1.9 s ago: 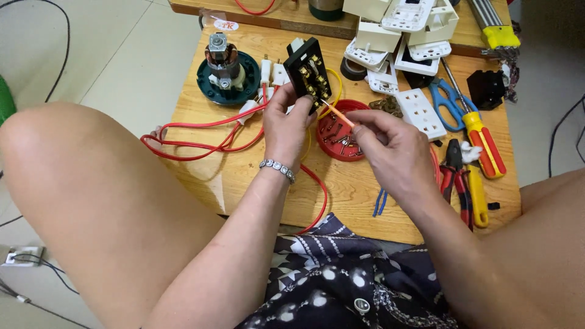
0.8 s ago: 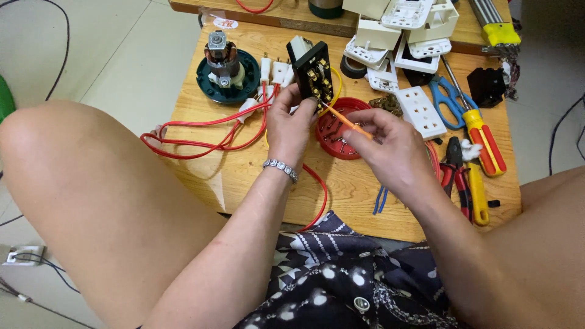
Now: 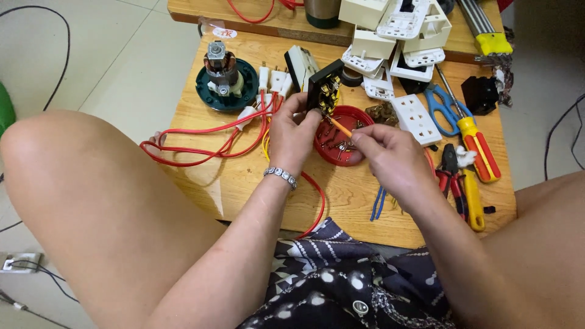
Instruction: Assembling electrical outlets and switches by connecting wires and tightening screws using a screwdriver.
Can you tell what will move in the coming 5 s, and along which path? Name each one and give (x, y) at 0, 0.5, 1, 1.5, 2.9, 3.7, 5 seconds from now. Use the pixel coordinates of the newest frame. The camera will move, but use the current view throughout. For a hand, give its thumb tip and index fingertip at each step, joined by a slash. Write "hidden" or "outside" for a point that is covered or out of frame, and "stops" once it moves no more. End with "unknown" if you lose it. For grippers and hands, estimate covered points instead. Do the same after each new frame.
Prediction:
right hand: (360, 142)/(351, 144) (361, 141)/(352, 142) (363, 141)/(355, 140) (362, 141)/(356, 139) (357, 146)/(356, 132) (359, 142)/(351, 139) (361, 151)/(360, 139)

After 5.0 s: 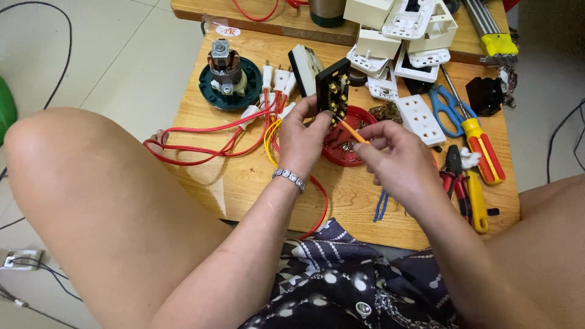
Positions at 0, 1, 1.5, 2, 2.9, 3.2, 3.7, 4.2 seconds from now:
black socket plate with brass terminals: (334, 89) (334, 87) (330, 87) (335, 87) (335, 90) (319, 87) (319, 92) (336, 93)
small orange screwdriver: (356, 135) (368, 148) (354, 133) (359, 143) (368, 147) (364, 143) (403, 139) (389, 173)
left hand: (325, 115)/(326, 100) (327, 114)/(328, 101) (324, 114)/(324, 99) (326, 114)/(328, 100) (328, 117)/(329, 105) (321, 107)/(320, 101) (319, 99)/(317, 99) (318, 92)/(321, 106)
right hand: (364, 150)/(363, 138) (370, 135)/(362, 134) (361, 138)/(356, 135) (361, 136)/(356, 136) (368, 134)/(362, 135) (359, 122)/(345, 126) (396, 149)/(410, 123) (381, 126)/(381, 116)

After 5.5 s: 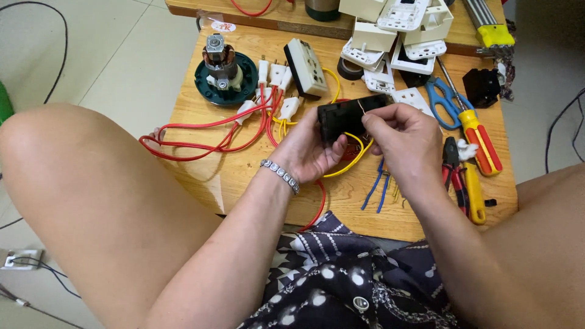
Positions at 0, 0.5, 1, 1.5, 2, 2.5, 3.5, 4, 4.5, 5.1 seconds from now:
black socket plate with brass terminals: (352, 117) (353, 124) (354, 125) (355, 122) (348, 109) (353, 104) (348, 95) (348, 103) (355, 106) (357, 109)
long yellow wire: (346, 166) (346, 169) (345, 169) (344, 168) (271, 134) (269, 138) (268, 143) stops
left hand: (326, 104)/(335, 124) (333, 107)/(339, 126) (339, 101)/(341, 124) (347, 102)/(343, 118) (348, 112)/(349, 97) (366, 113)/(329, 83) (346, 118)/(348, 123) (342, 128)/(349, 131) (350, 131)/(354, 128) (348, 134)/(358, 138)
right hand: (369, 122)/(367, 118) (372, 128)/(365, 129) (371, 129)/(366, 131) (366, 127)/(363, 122) (362, 122)/(360, 104) (379, 107)/(379, 106) (364, 113)/(365, 110) (369, 117)/(365, 116) (372, 111)/(371, 110) (374, 110)/(373, 111)

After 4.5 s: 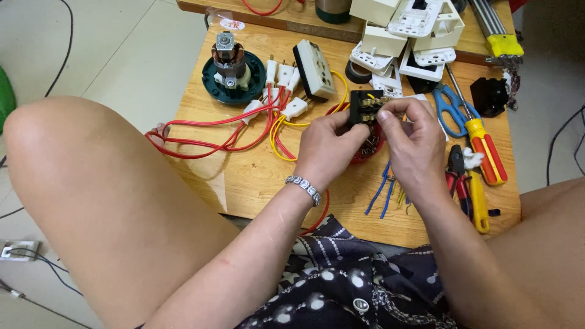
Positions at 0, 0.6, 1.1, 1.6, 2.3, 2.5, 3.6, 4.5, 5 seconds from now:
black socket plate with brass terminals: (367, 107) (369, 110) (369, 111) (365, 106) (366, 105) (367, 108) (374, 103) (365, 103) (354, 101)
left hand: (361, 131)/(364, 129) (358, 135)/(368, 139) (358, 135)/(366, 133) (353, 126)/(357, 123) (346, 118)/(350, 119) (345, 107)/(347, 113) (365, 111)/(360, 124) (348, 106)/(347, 102) (333, 102)/(334, 104)
right hand: (384, 112)/(383, 111) (385, 112)/(384, 112) (387, 115)/(385, 113) (377, 119)/(376, 119) (403, 100)/(405, 94) (406, 105)/(413, 101) (416, 104)/(404, 108) (403, 107)/(394, 106) (389, 111)/(386, 98)

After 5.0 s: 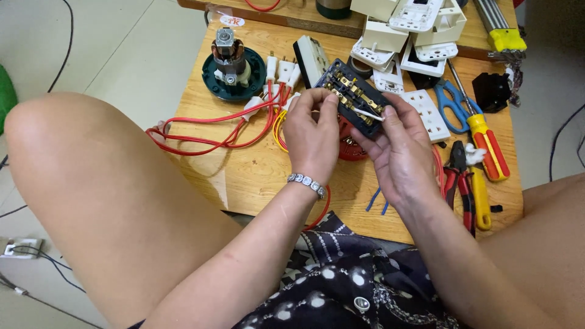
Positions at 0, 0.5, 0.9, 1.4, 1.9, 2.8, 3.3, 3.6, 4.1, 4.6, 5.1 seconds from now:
black socket plate with brass terminals: (354, 97) (351, 93) (349, 94) (327, 81) (321, 82) (327, 84) (330, 84) stops
small orange screwdriver: hidden hidden hidden (404, 136) (353, 121) (352, 118) (354, 121) (356, 122) (358, 119) stops
left hand: (333, 99)/(334, 100) (335, 96)/(319, 98) (333, 95)/(330, 102) (322, 95)/(318, 85) (316, 97)/(309, 82) (320, 102)/(315, 81) (324, 101)/(318, 80) stops
right hand: (390, 107)/(387, 94) (388, 103)/(385, 88) (385, 107)/(383, 91) (397, 151)/(406, 151) (356, 139)/(348, 122) (367, 133)/(352, 125) (365, 130)/(351, 136) (359, 137)/(358, 131) (364, 132)/(361, 128) stops

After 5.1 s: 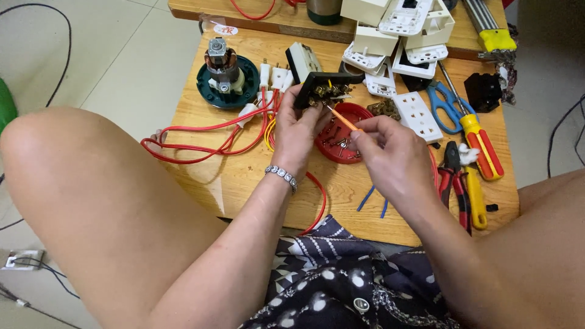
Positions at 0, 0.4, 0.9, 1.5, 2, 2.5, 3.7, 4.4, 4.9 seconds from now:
small orange screwdriver: (349, 123) (351, 130) (355, 138) (346, 126) (352, 132) (344, 126) (342, 123) (356, 141) (406, 131)
right hand: (356, 138)/(353, 132) (352, 143)/(355, 134) (349, 136)/(346, 131) (346, 137)/(347, 123) (362, 133)/(351, 130) (347, 134)/(339, 126) (349, 138)/(341, 130) (351, 117)/(342, 126) (398, 143)/(415, 117)

